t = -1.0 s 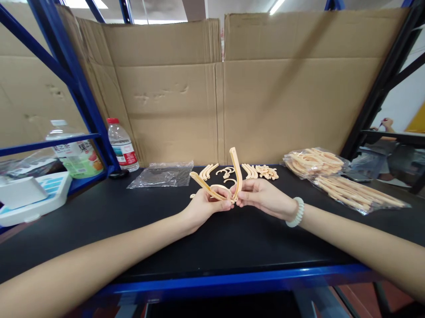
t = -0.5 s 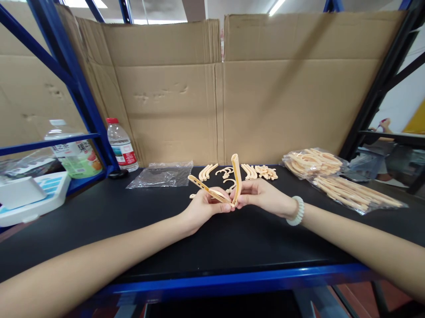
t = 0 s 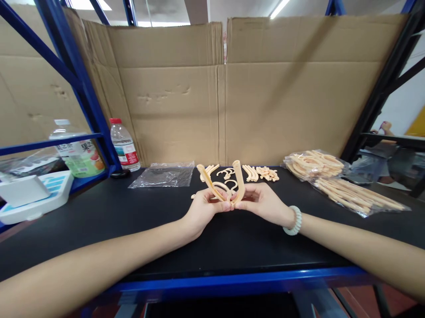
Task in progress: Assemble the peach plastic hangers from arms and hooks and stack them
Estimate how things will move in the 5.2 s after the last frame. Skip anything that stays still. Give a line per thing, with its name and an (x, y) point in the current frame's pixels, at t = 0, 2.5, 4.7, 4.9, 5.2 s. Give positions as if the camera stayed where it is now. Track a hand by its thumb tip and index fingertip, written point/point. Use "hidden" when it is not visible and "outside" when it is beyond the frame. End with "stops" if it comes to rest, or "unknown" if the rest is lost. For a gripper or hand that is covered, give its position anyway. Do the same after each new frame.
left hand: (235, 206)/(228, 201) (228, 209)/(229, 207) stops

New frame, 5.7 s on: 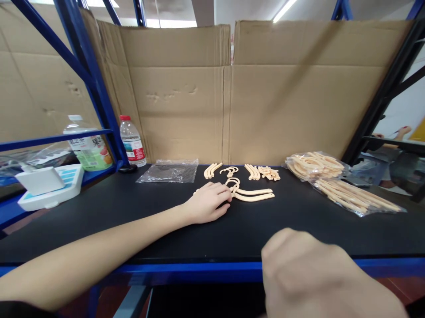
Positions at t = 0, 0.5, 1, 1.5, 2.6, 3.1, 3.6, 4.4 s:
peach plastic hanger hook: (227, 171) (227, 171) (227, 171) (227, 171) (227, 171) (226, 171) (223, 171) (238, 165)
left hand: (228, 205)/(230, 204) (237, 214)/(229, 191) (235, 212)/(230, 191) (232, 210)/(233, 189) (226, 201)/(231, 184) (201, 173)/(210, 171) (199, 176)/(206, 179) (204, 166)/(212, 164)
right hand: (276, 274)/(247, 278) (249, 197)/(244, 192) (251, 195)/(244, 194) (251, 195)/(246, 193) (250, 179)/(244, 179) (235, 172)/(225, 171) (230, 177)/(224, 179) (238, 161)/(235, 163)

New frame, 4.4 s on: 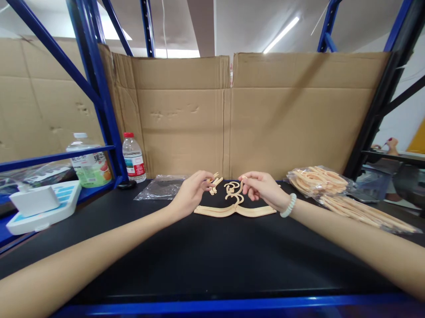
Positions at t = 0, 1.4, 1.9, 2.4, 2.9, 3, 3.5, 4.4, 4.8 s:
peach plastic hanger arm: (211, 180) (208, 206) (208, 217) (209, 222) (208, 222) (208, 221) (206, 217) (209, 221) (209, 220)
peach plastic hanger hook: (242, 182) (246, 196) (240, 204) (239, 208) (244, 205) (241, 204) (248, 199) (241, 205) (243, 205)
left hand: (208, 184)/(216, 182) (229, 217)/(221, 215) (232, 225)/(220, 225) (233, 228)/(219, 229) (234, 226)/(221, 230) (234, 226)/(221, 228) (232, 224)/(220, 225) (234, 228)/(223, 229) (233, 227)/(223, 230)
right hand: (242, 179)/(239, 181) (237, 212)/(237, 211) (234, 217)/(236, 220) (233, 219)/(236, 225) (235, 218)/(242, 219) (235, 217)/(242, 220) (236, 217)/(238, 215) (235, 222)/(239, 224) (235, 221)/(240, 224)

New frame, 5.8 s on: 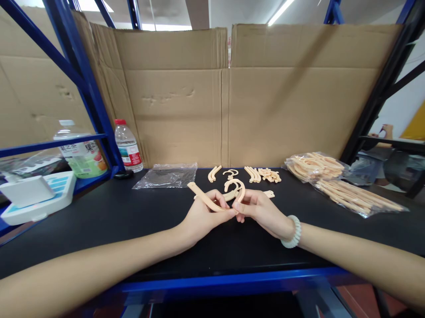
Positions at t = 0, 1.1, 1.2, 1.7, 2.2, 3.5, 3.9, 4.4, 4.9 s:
peach plastic hanger arm: (207, 201) (206, 195) (206, 195) (206, 194) (204, 193) (207, 196) (209, 195) (207, 192) (208, 190)
peach plastic hanger hook: (240, 188) (234, 184) (232, 183) (222, 184) (228, 183) (221, 195) (221, 195) (220, 192) (222, 185)
peach plastic hanger arm: (250, 173) (250, 172) (250, 172) (249, 167) (244, 170) (246, 184) (246, 186) (248, 192) (245, 188)
left hand: (236, 212)/(222, 209) (236, 206)/(234, 202) (236, 206)/(235, 202) (234, 207)/(230, 204) (235, 208)/(230, 204) (233, 214)/(228, 210) (234, 214)/(228, 213) (235, 215)/(228, 211) (235, 208)/(228, 207)
right hand: (231, 205)/(236, 209) (251, 181)/(247, 182) (251, 181)/(247, 183) (258, 163)/(253, 163) (249, 180)/(248, 171) (234, 205)/(233, 203) (235, 209)/(235, 206) (233, 214)/(233, 209) (230, 209)/(230, 204)

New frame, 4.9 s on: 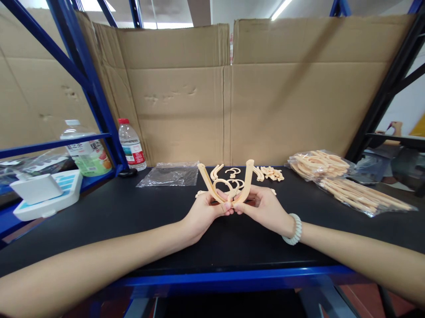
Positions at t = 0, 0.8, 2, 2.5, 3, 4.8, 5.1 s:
peach plastic hanger arm: (211, 187) (202, 179) (217, 192) (217, 192) (217, 191) hidden (218, 193)
peach plastic hanger hook: (224, 183) (216, 176) (236, 180) stops
peach plastic hanger arm: (247, 185) (246, 191) (256, 193) stops
left hand: (237, 206)/(230, 205) (213, 189)/(213, 187) (208, 198)/(204, 198) (207, 197)/(206, 197) (212, 200)/(213, 197) unknown
right hand: (232, 207)/(232, 202) (258, 191)/(260, 187) (272, 200)/(271, 196) (271, 197)/(272, 194) (259, 201)/(253, 186) (256, 199)/(254, 197) (255, 199)/(255, 198)

